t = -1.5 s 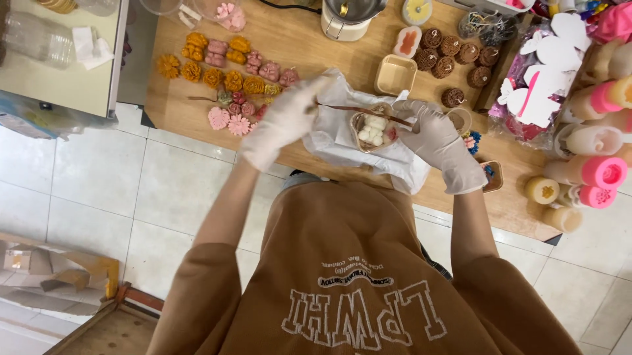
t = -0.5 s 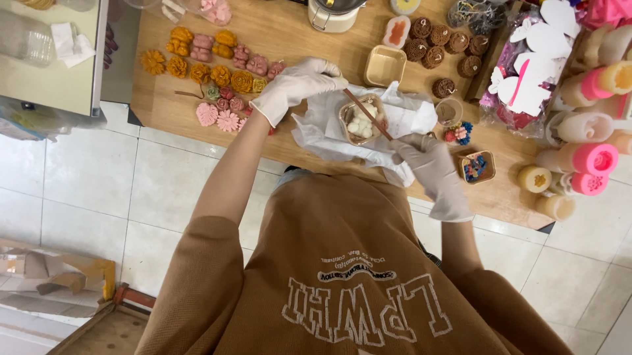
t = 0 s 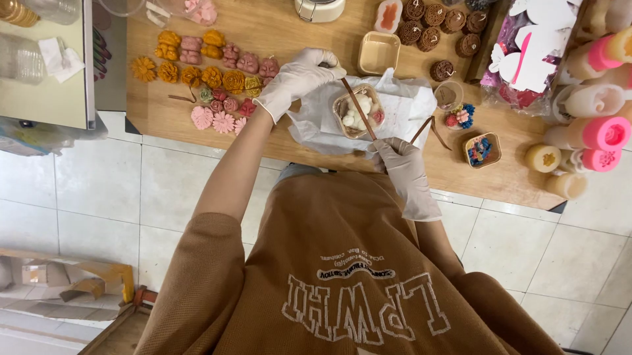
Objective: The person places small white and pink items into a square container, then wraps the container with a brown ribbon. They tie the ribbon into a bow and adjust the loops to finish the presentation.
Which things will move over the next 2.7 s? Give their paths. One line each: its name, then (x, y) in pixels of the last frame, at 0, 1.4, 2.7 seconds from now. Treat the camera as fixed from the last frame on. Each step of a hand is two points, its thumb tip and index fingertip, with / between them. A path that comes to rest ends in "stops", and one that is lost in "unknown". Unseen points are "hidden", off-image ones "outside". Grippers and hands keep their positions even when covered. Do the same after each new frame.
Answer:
left hand: (341, 75)/(337, 74) (323, 133)/(317, 133) (360, 143)/(361, 111)
right hand: (378, 143)/(371, 151) (399, 101)/(403, 97) (388, 110)/(390, 108)

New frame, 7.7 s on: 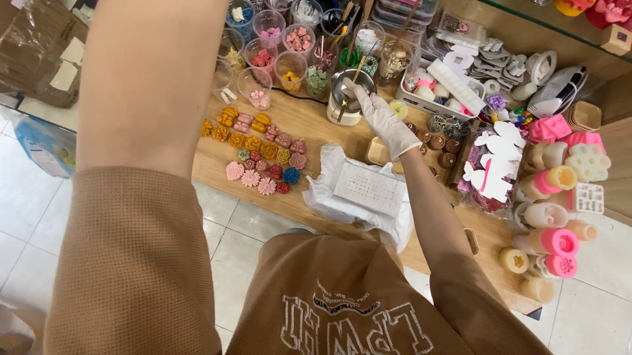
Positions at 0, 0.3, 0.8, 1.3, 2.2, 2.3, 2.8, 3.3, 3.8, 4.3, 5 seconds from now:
square container with clear lid and white and pink items: hidden hidden hidden hidden outside outside outside outside (459, 36) (389, 92) (352, 87)
brown ribbon: hidden hidden hidden hidden outside outside outside outside (464, 3) (391, 84) (359, 89)
right hand: (372, 94)/(356, 84) (373, 96)/(362, 83) (367, 93)/(360, 81) (388, 72)/(377, 65) (371, 68)/(362, 64) (372, 71)/(362, 62) (364, 76)/(356, 69) (385, 104)/(397, 67) (538, 8)/outside (403, 96)/(375, 91) (407, 94)/(368, 95)

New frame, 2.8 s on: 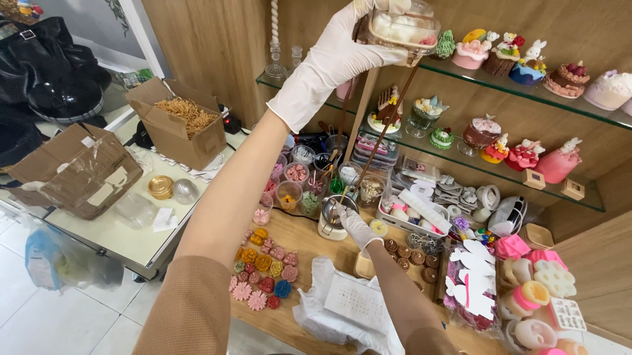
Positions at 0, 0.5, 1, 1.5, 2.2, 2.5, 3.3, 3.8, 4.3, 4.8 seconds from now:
square container with clear lid and white and pink items: (401, 28) (395, 55) (380, 204) (338, 239) (313, 232) (312, 221) (315, 213) (324, 234) (329, 233) (330, 232)
brown ribbon: (403, 91) (400, 110) (384, 180) (348, 226) (323, 229) (322, 217) (324, 208) (336, 233) (339, 230) (342, 228)
left hand: (401, 60)/(400, 12) (397, 84)/(399, 47) (376, 231)/(380, 191) (338, 268)/(338, 231) (317, 260)/(311, 226) (318, 247)/(312, 214) (322, 236)/(316, 207) (327, 258)/(323, 228) stops
right hand: (336, 209)/(330, 203) (352, 236)/(360, 205) (433, 184)/(382, 165) (363, 232)/(341, 226) (363, 232)/(335, 230) (346, 243)/(327, 236) (323, 246)/(320, 245) (330, 257)/(331, 251) (328, 251)/(334, 237) (321, 257)/(325, 246)

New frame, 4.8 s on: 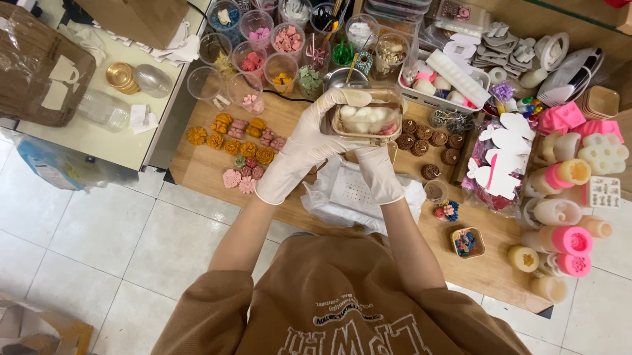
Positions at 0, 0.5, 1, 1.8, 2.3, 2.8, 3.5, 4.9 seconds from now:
square container with clear lid and white and pink items: (366, 114) (364, 95) (365, 105) (357, 94) (366, 88) (346, 48) (356, 71) (371, 94)
brown ribbon: (378, 104) (379, 84) (375, 96) (372, 80) (381, 72) (361, 26) (371, 58) (381, 80)
left hand: (363, 146)/(361, 104) (363, 131)/(360, 86) (365, 138)/(363, 95) (352, 127)/(350, 80) (359, 118)/(357, 69) (343, 89)/(338, 31) (362, 100)/(355, 58) (376, 119)/(367, 85)
right hand: (349, 138)/(353, 124) (356, 147)/(351, 144) (347, 142)/(344, 141) (361, 105)/(369, 99) (356, 108)/(362, 99) (378, 120)/(388, 84) (379, 122)/(391, 95) (368, 134)/(394, 126)

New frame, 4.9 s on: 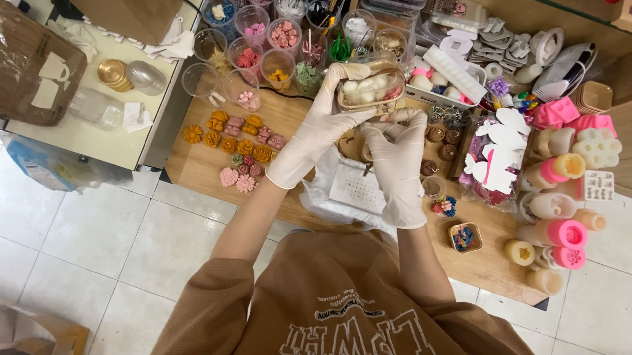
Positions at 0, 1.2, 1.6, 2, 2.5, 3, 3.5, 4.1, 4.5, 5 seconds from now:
square container with clear lid and white and pink items: (370, 86) (360, 150) (354, 161) (357, 171) (341, 105) (332, 94) (343, 136) (366, 193) (367, 218) (360, 228)
brown ribbon: (380, 71) (372, 151) (366, 162) (371, 172) (353, 96) (343, 87) (350, 132) (373, 188) (378, 214) (365, 220)
left hand: (375, 112)/(366, 77) (346, 181)/(359, 143) (349, 191)/(353, 163) (349, 201)/(354, 169) (348, 135)/(341, 98) (338, 121)/(327, 87) (348, 163)/(344, 126) (373, 223)/(364, 193) (371, 253)/(378, 212) (361, 267)/(370, 231)
right hand: (367, 127)/(393, 118) (366, 126)/(362, 114) (376, 120)/(370, 107) (378, 120)/(375, 109) (382, 137)/(399, 125) (347, 149)/(342, 160) (375, 161)/(365, 168) (391, 157)/(377, 167) (395, 161)/(392, 173) (391, 148)/(396, 150)

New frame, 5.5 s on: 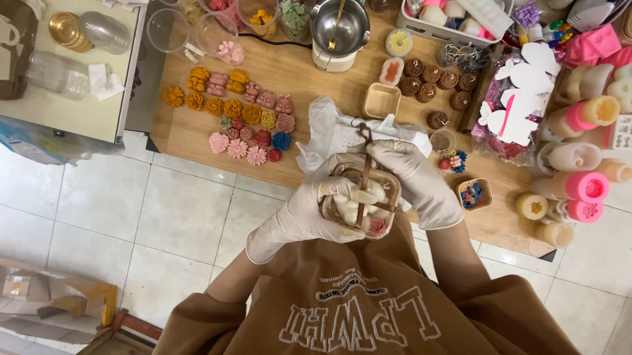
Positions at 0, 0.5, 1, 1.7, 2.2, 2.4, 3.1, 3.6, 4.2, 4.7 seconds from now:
square container with clear lid and white and pink items: (361, 198) (351, 190) (351, 182) (361, 167) (348, 154) (341, 142) (289, 71) (330, 180) (360, 150) (360, 150)
brown ribbon: (363, 189) (353, 179) (354, 177) (363, 159) (354, 154) (347, 143) (290, 71) (333, 180) (366, 153) (360, 148)
left hand: (358, 241)/(369, 200) (354, 226)/(361, 190) (356, 220)/(362, 182) (375, 190)/(370, 163) (367, 173)/(345, 149) (360, 163)/(340, 134) (307, 124)/(295, 65) (328, 229)/(342, 178) (376, 171)/(370, 143) (370, 178)/(367, 140)
right hand: (373, 148)/(360, 144) (385, 136)/(381, 139) (382, 135)/(382, 128) (399, 121)/(399, 101) (410, 183)/(409, 164) (418, 177)/(414, 159) (406, 172)/(396, 161) (349, 151)/(336, 121) (390, 157)/(395, 152) (380, 163)/(385, 162)

